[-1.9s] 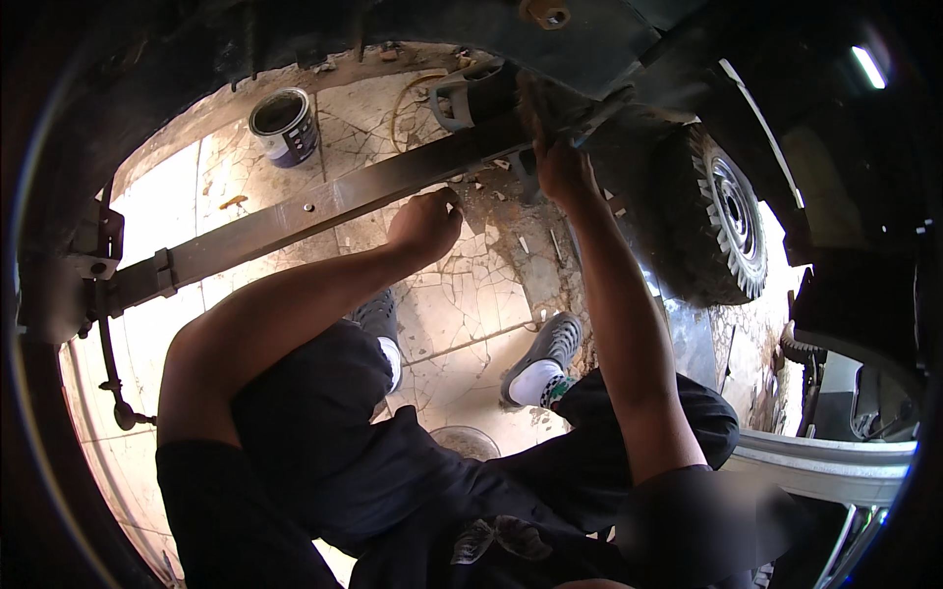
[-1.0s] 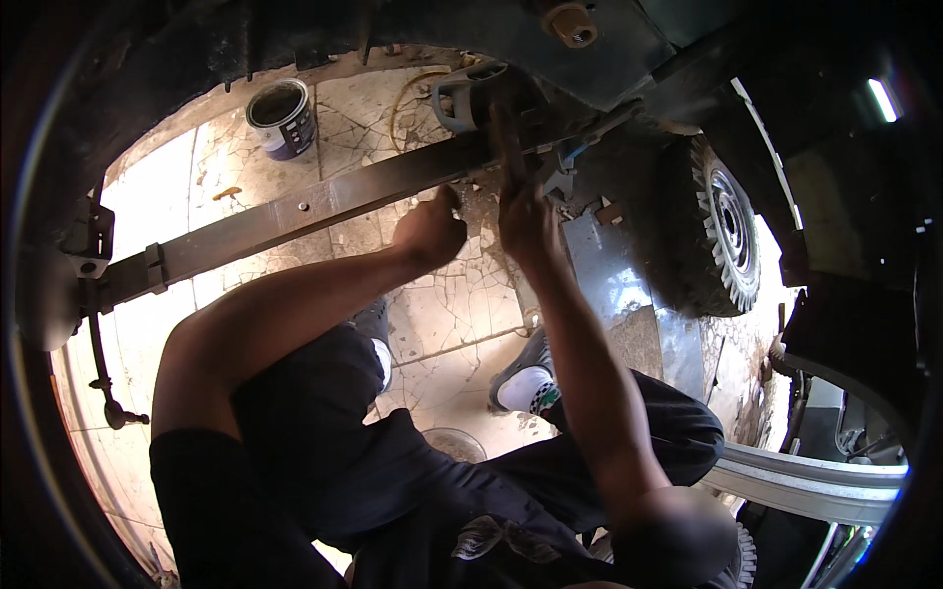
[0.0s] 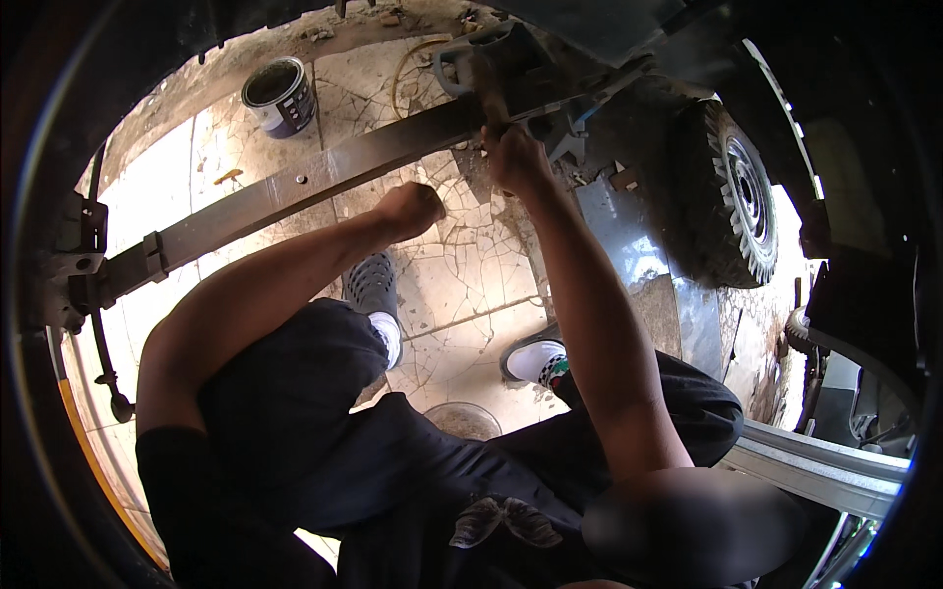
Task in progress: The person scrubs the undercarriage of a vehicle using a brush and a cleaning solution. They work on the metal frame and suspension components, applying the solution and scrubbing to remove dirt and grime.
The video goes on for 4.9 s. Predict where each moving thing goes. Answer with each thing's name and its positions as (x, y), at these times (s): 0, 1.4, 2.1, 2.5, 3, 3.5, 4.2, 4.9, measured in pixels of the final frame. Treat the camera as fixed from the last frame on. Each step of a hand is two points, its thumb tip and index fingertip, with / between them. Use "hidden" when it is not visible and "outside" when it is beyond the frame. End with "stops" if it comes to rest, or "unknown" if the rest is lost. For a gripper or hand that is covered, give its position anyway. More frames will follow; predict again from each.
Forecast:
wooden-handled wire brush: (492, 106) (548, 82) (584, 94) (593, 84) (590, 85) (581, 83) (602, 99) (617, 116)
left hand: (437, 216)/(434, 220) (508, 212)/(498, 198) (554, 197)/(544, 184) (545, 184)/(544, 174) (561, 183)/(544, 157) (527, 170)/(514, 154) (513, 192)/(500, 164) (506, 181)/(503, 164)
right hand: (476, 128)/(499, 136) (561, 115)/(570, 97) (600, 135)/(620, 121) (603, 117)/(618, 101) (602, 117)/(622, 106) (590, 108)/(607, 96) (612, 133)/(625, 110) (626, 155)/(639, 137)

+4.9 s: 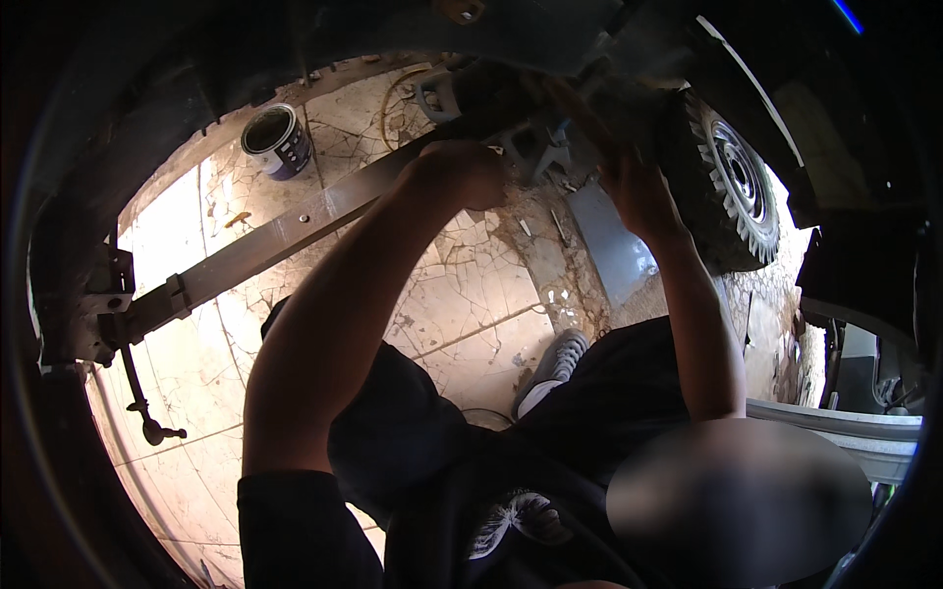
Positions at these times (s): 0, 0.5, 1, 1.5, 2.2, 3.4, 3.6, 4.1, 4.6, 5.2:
wooden-handled wire brush: (586, 121) (545, 88) (553, 99) (565, 109) (562, 101) (558, 111) (565, 116) (563, 104) (630, 162) (601, 114)
left hand: (487, 198)/(485, 183) (481, 201)/(469, 184) (482, 216)/(449, 204) (476, 213)/(459, 193) (478, 205)/(457, 189) (519, 212)/(473, 199) (511, 213)/(468, 200) (507, 206)/(466, 197) (533, 173)/(515, 161) (527, 157)/(536, 111)
right hand: (600, 158)/(611, 138) (547, 105)/(548, 82) (548, 120)/(567, 103) (574, 142)/(582, 125) (584, 141)/(594, 122) (576, 147)/(592, 135) (589, 155)/(602, 141) (565, 132)/(580, 112) (638, 143)/(622, 149) (598, 92)/(585, 105)

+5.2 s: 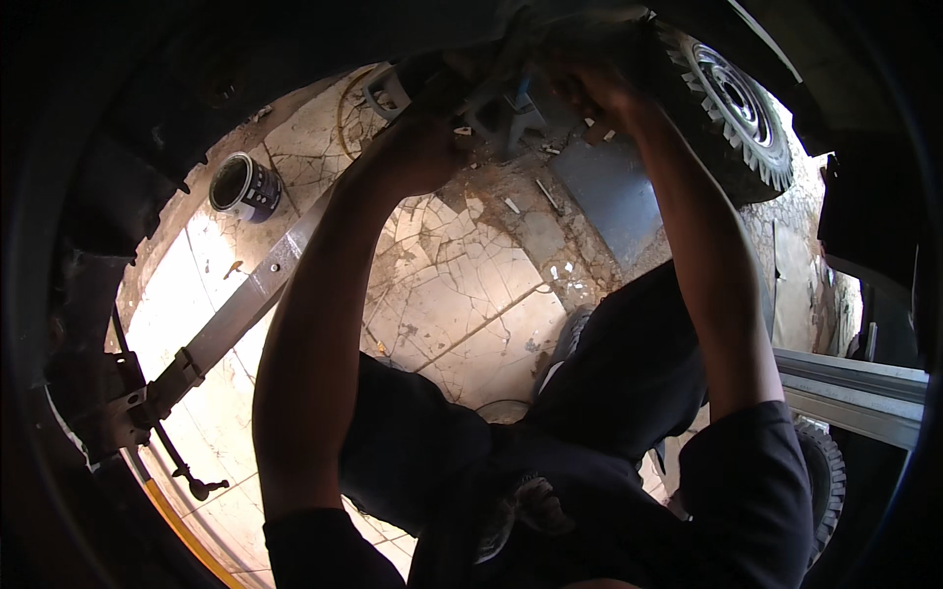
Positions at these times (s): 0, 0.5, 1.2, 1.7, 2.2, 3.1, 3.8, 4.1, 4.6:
wooden-handled wire brush: (560, 71) (547, 61) (541, 56) (560, 71) (553, 55) (521, 160) (520, 116) (521, 107) (515, 129)
left hand: (479, 145)/(476, 90) (469, 159)/(472, 103) (457, 176)/(448, 127) (458, 178)/(453, 129) (469, 161)/(456, 150) (415, 186)/(396, 183) (420, 196)/(401, 188) (452, 194)/(430, 182) (403, 207)/(390, 185)
right hand: (548, 47)/(539, 65) (552, 46)/(543, 65) (547, 42)/(532, 57) (568, 58)/(554, 72) (557, 57)/(551, 54) (538, 171)/(530, 182) (523, 119)/(517, 128) (508, 110)/(503, 121) (555, 172)/(551, 127)

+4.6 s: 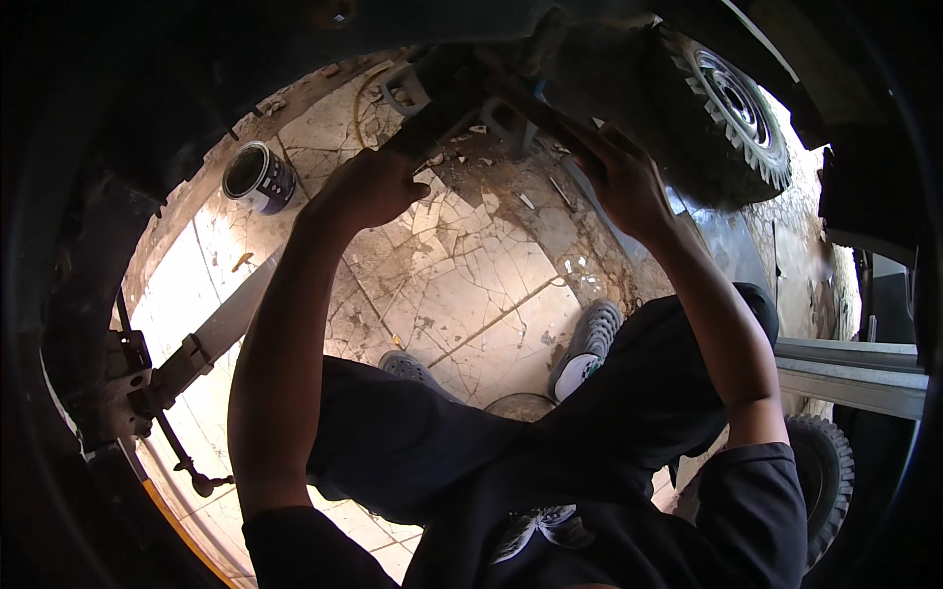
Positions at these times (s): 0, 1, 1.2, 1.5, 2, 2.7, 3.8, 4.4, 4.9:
wooden-handled wire brush: (545, 118) (523, 98) (492, 79) (518, 102) (482, 75) (478, 77) (494, 274) stops
piece of sandpaper: hidden hidden hidden hidden hidden hidden (431, 318) (500, 302) (531, 229)
left hand: (434, 191)/(420, 170) (447, 186)/(423, 173) (458, 176)/(434, 165) (457, 189)/(438, 170) (450, 209)/(419, 201) (450, 207)/(427, 196) (431, 318)/(425, 314) (495, 306)/(504, 295) (529, 234)/(534, 220)
right hand: (580, 159)/(576, 118) (557, 126)/(548, 100) (526, 105)/(516, 80) (554, 134)/(548, 105) (503, 104)/(496, 84) (485, 103)/(503, 100) (522, 335)/(520, 304) (517, 302)/(505, 274) (537, 227)/(528, 191)

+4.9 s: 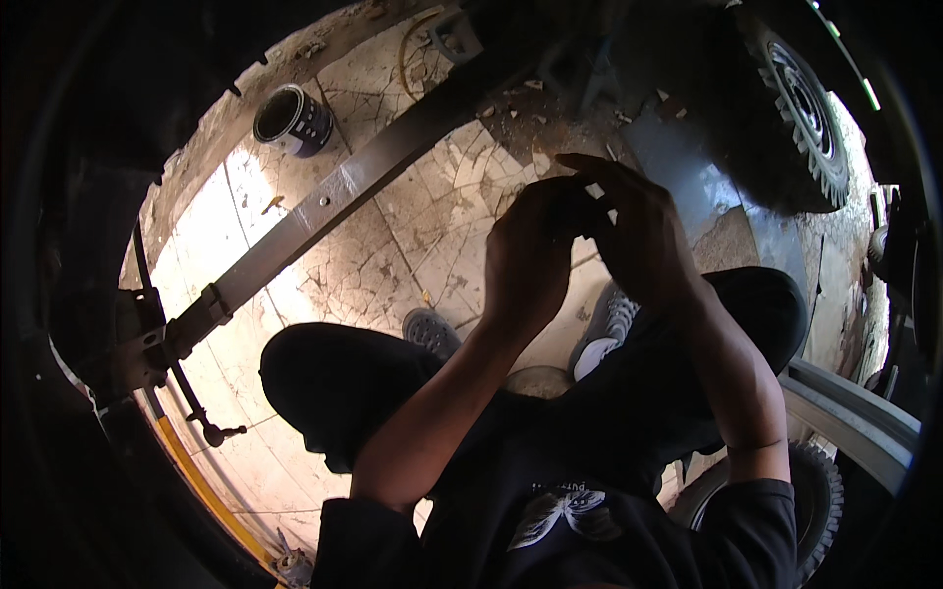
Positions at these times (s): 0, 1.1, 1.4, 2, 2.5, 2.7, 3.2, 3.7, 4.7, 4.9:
piece of sandpaper: (578, 209) (502, 195) (510, 176) (562, 167) (566, 186) (570, 194) (559, 208) (562, 196) (597, 203) (602, 194)
left hand: (575, 215)/(583, 199) (500, 194)/(498, 184) (496, 182)/(493, 168) (532, 174)/(524, 158) (539, 196)/(534, 181) (534, 216)/(532, 198) (538, 234)/(531, 215) (530, 212)/(531, 195) (582, 207)/(588, 196) (574, 205)/(579, 189)
right hand: (585, 208)/(578, 166) (526, 182)/(516, 169) (546, 162)/(534, 160) (605, 164)/(594, 155) (607, 184)/(600, 152) (607, 191)/(602, 164) (588, 216)/(582, 191) (593, 197)/(589, 178) (607, 208)/(598, 186) (613, 198)/(603, 184)

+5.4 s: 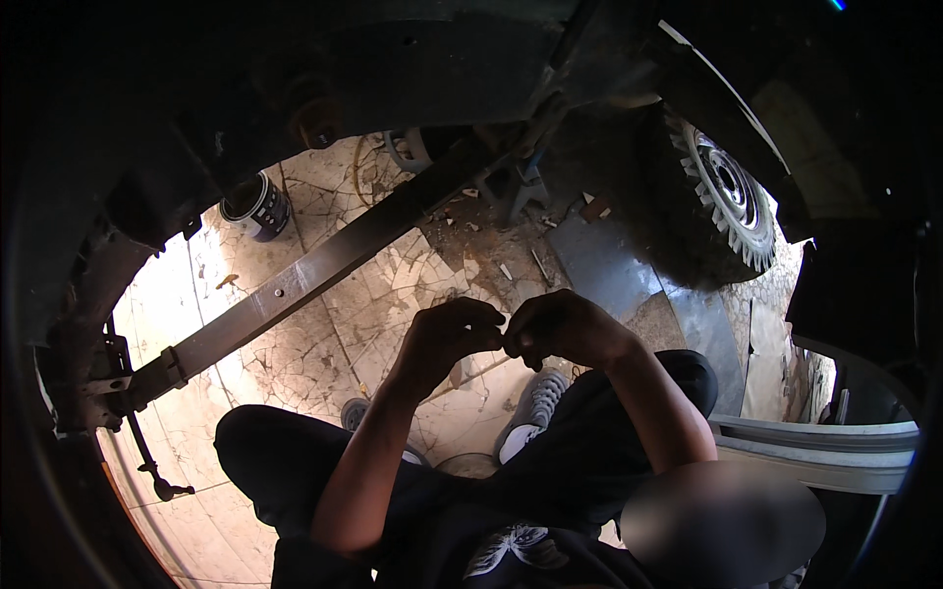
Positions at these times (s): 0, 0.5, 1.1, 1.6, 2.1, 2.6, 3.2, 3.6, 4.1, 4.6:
piece of sandpaper: (504, 340) (493, 314) (488, 318) (484, 305) (370, 281) (292, 336) (245, 324) (241, 327) (253, 317) (251, 313)
left hand: (492, 335)/(492, 322) (473, 303)/(478, 284) (465, 311)/(481, 310) (470, 302)/(480, 294) (362, 287)/(386, 261) (285, 334)/(289, 323) (243, 321)/(241, 317) (250, 321)/(243, 318) (254, 312)/(250, 308) (255, 305)/(248, 302)
right hand: (521, 340)/(509, 334) (506, 318)/(497, 311) (485, 329)/(484, 305) (480, 308)/(490, 292) (401, 309)/(407, 299) (296, 342)/(289, 316) (312, 340)/(302, 303) (318, 353)/(298, 327) (367, 329)/(327, 332) (415, 312)/(371, 304)

